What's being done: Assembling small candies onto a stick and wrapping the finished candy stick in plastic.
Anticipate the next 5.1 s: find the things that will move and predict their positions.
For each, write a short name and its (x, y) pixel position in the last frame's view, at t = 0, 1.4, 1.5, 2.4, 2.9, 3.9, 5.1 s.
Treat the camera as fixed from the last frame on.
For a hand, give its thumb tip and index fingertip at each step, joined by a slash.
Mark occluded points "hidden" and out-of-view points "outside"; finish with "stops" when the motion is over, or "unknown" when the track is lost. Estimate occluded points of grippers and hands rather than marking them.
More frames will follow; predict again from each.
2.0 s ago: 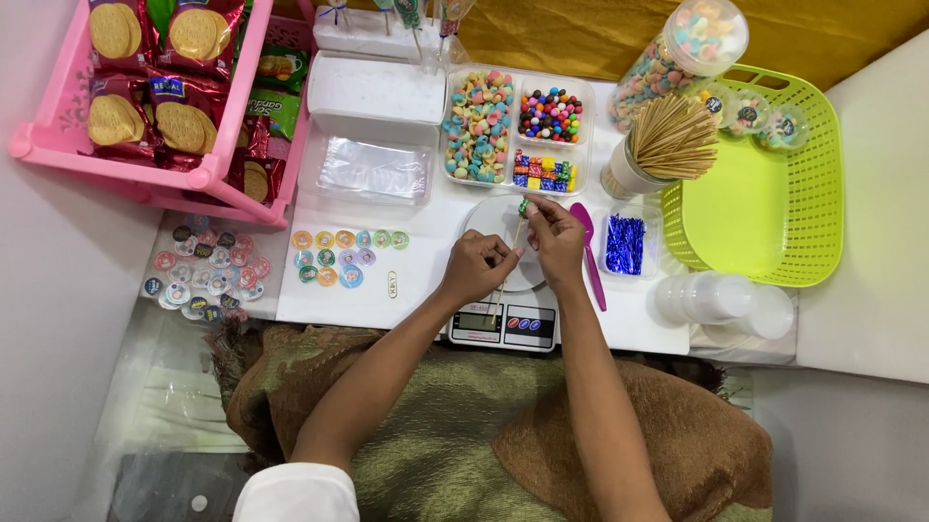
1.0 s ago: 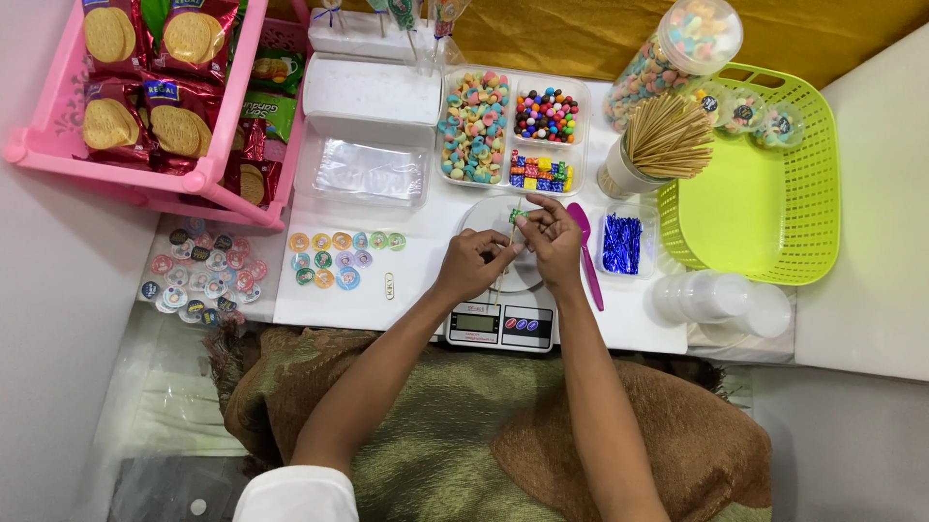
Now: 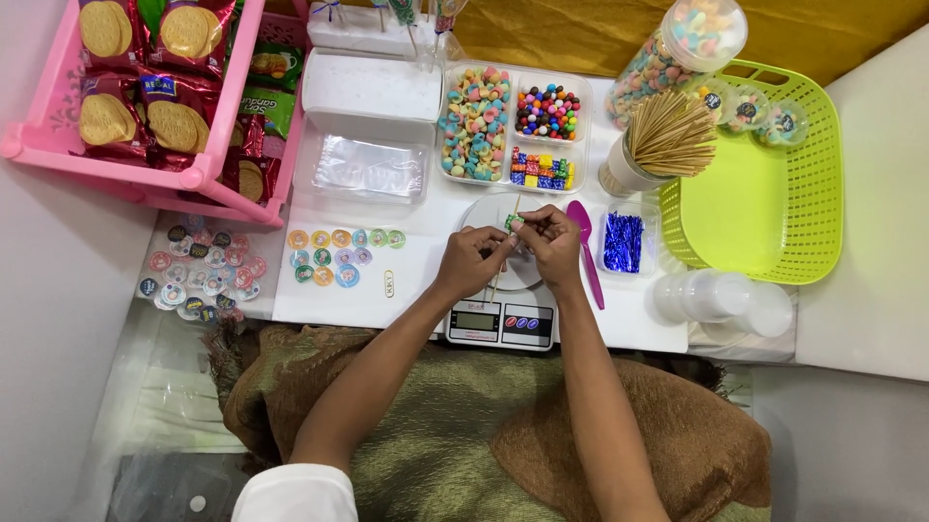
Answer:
left hand: (512, 241)/(510, 248) (513, 239)/(513, 240) (512, 235)/(513, 238) (511, 233)/(509, 228) (511, 238)/(514, 238) stops
right hand: (515, 223)/(520, 218) (521, 219)/(519, 217) (521, 219)/(518, 218) (518, 220)/(516, 219) (530, 208)/(522, 207) (526, 210)/(522, 211) (542, 182)/(542, 177)

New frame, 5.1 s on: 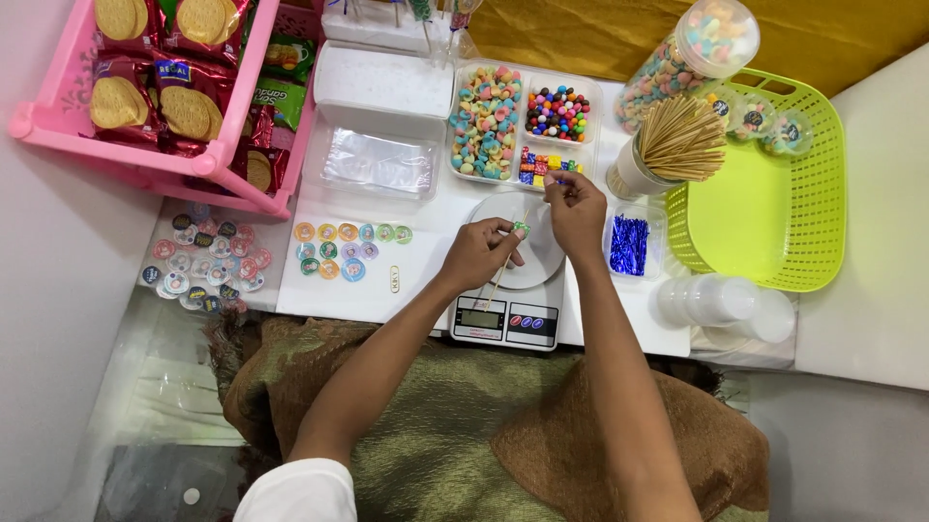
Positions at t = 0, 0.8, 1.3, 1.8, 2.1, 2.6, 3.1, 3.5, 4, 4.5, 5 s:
wooden skewer stick: (505, 258) (507, 257) (507, 257) (506, 258) (508, 257) (504, 254) (496, 245) (496, 236) stops
green wrapped cube candy: (520, 229) (522, 228) (523, 228) (524, 228) (522, 227) (514, 224) (501, 213) (487, 205) (470, 192) (477, 194) (489, 197)
orange wrapped cube candy: hidden hidden (542, 156) (555, 147) (556, 148) (534, 198) (518, 213) stops
left hand: (519, 235)/(519, 239) (518, 235)/(520, 238) (519, 235)/(521, 238) (520, 234)/(521, 238) (521, 233)/(522, 236) (514, 231)/(516, 231) (499, 218)/(507, 218) (489, 209)/(493, 210) (470, 192)/(473, 195) (479, 195)/(482, 198) (492, 197)/(494, 203)
right hand: (549, 181)/(549, 176) (547, 163)/(550, 158) (544, 154)/(540, 151) (557, 145)/(553, 146) (558, 147)/(553, 147) (539, 200)/(531, 185) (521, 214)/(515, 201) (517, 215)/(516, 218) (496, 233)/(501, 241) (495, 233)/(500, 241) (491, 242)/(503, 249)

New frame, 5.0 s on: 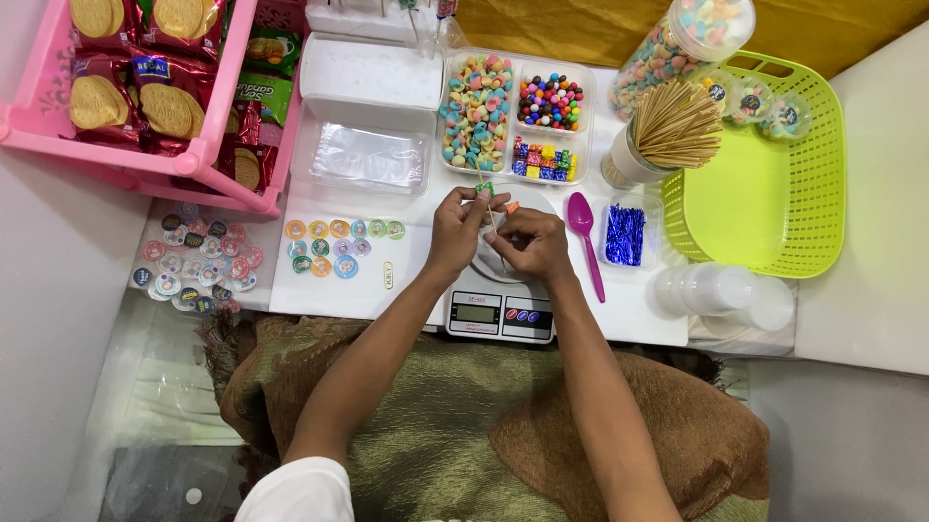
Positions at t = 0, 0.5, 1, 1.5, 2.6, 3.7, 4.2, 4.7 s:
wooden skewer stick: (492, 222) (494, 228) (482, 227) (481, 228) (491, 248) stops
green wrapped cube candy: (483, 190) (495, 194) (483, 193) (486, 196) (508, 225) (509, 220) stops
orange wrapped cube candy: (511, 207) (511, 209) (514, 210) (516, 205) (539, 190) (515, 207) stops
left hand: (486, 190)/(488, 195) (497, 198)/(500, 199) (487, 194)/(491, 197) (488, 198)/(490, 202) (508, 233)/(504, 236) (507, 225)/(506, 228) (508, 222)/(507, 225) (509, 216)/(510, 221)
right hand: (486, 236)/(499, 242) (493, 231)/(496, 238) (511, 223)/(509, 184) (509, 216)/(512, 187) (528, 189)/(536, 182) (518, 201)/(515, 193) (524, 208)/(516, 193) (522, 209)/(512, 193)

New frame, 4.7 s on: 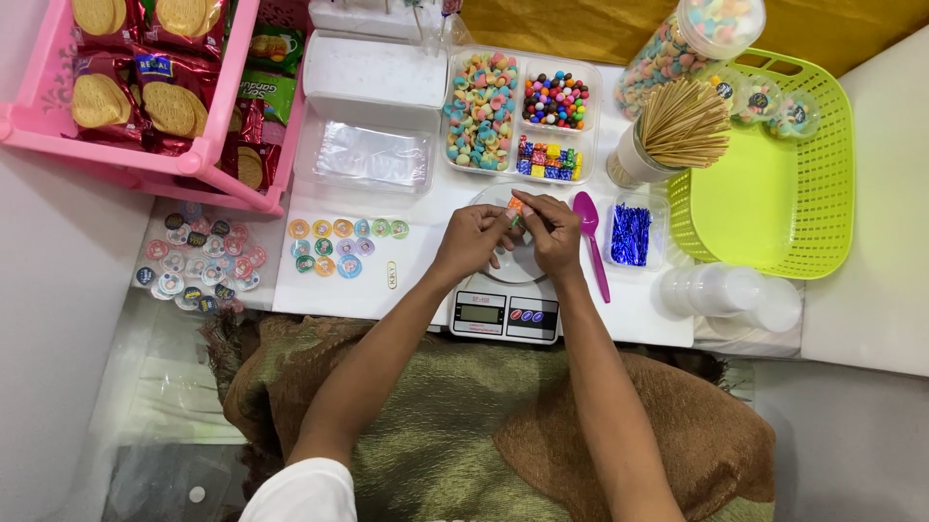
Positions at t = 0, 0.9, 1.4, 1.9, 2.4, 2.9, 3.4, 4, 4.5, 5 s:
red wrapped cube candy: hidden hidden hidden hidden hidden hidden (540, 155) (538, 147) (532, 202) (534, 182)
right hand: (523, 208)/(513, 192) (534, 206)/(527, 180) (531, 207)/(529, 182) (532, 208)/(529, 182) (532, 207)/(528, 182) (550, 194)/(541, 179) (536, 166)/(536, 149) (534, 157)/(535, 146) (541, 208)/(544, 200) (526, 221)/(526, 209)

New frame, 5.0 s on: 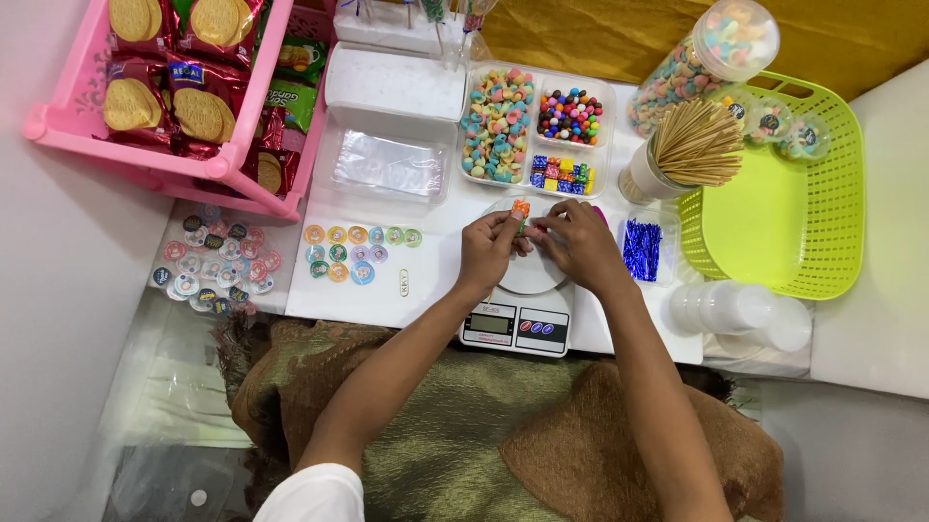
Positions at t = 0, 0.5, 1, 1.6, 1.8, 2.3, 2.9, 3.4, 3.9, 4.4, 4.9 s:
wooden skewer stick: (507, 246) (508, 250) (510, 254) (510, 253) (510, 253) (507, 251) (506, 251) (503, 249) (503, 252) (527, 276) (550, 268)
green wrapped cube candy: (518, 222) hidden hidden hidden hidden hidden hidden hidden (512, 228) (515, 253) (528, 247)
orange wrapped cube candy: (520, 209) (524, 215) (530, 218) (530, 217) (528, 216) (526, 216) (523, 215) (519, 208) (516, 213) (511, 242) (518, 237)
red wrapped cube candy: (545, 195) (548, 175) (541, 191) (535, 199) (533, 201) (529, 202) (527, 201) (525, 197) (521, 199) (505, 230) (507, 227)
left hand: (518, 216)/(526, 219) (525, 221)/(529, 222) (530, 226)/(533, 226) (529, 226)/(532, 227) (527, 225)/(531, 226) (526, 225)/(530, 225) (524, 223)/(527, 222) (519, 218)/(508, 211) (516, 246)/(503, 221) (506, 255)/(498, 210) (503, 233)/(505, 217)
right hand: (535, 232)/(536, 220) (547, 177)/(550, 174) (551, 183)/(554, 186) (540, 188)/(544, 193) (536, 191)/(542, 196) (531, 194)/(541, 202) (531, 201)/(528, 190) (523, 206)/(527, 185) (516, 206)/(523, 186) (515, 234)/(507, 217) (546, 267)/(549, 265)

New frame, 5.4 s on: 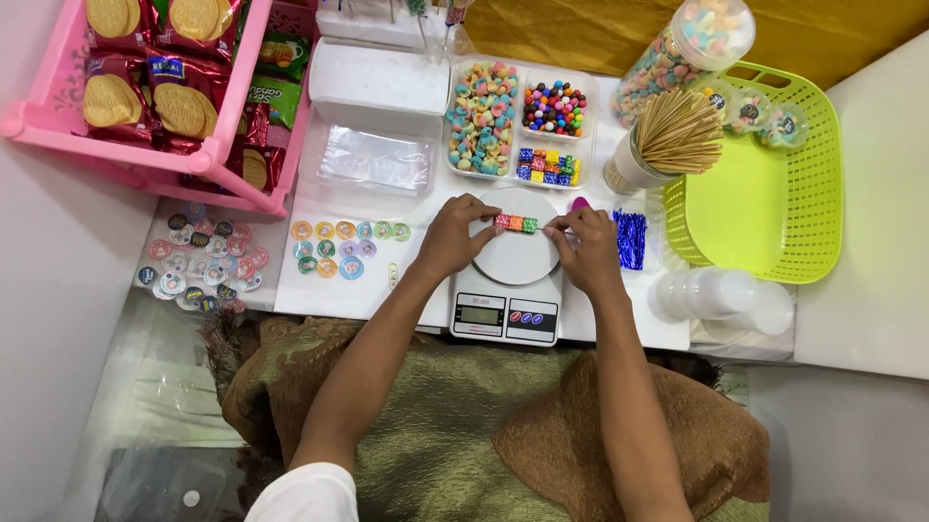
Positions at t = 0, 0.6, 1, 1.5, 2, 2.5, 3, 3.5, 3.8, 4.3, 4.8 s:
right hand: (546, 228)/(550, 230) (543, 228)/(549, 229) (543, 228)/(547, 229) (545, 229)/(549, 229) (542, 234)/(548, 232) (542, 232)/(548, 231) (531, 233)/(535, 218) (515, 229)/(519, 211) stops

